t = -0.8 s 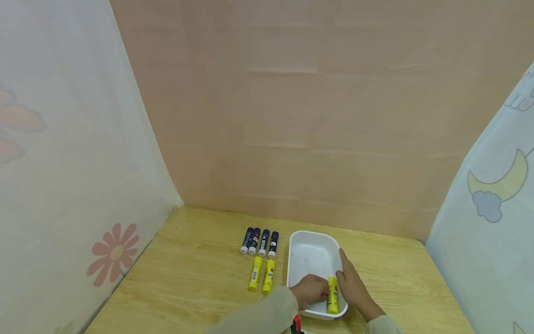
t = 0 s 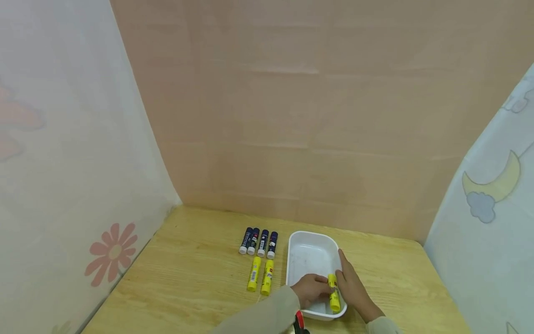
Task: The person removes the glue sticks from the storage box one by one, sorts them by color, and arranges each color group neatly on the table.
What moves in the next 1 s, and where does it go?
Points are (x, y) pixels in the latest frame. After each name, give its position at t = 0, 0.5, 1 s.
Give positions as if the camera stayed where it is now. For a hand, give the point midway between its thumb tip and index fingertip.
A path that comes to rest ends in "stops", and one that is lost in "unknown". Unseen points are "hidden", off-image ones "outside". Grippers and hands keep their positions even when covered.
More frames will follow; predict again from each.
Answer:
yellow glue stick: (334, 293) (332, 285) (325, 269)
left hand: (338, 291) (336, 283) (329, 270)

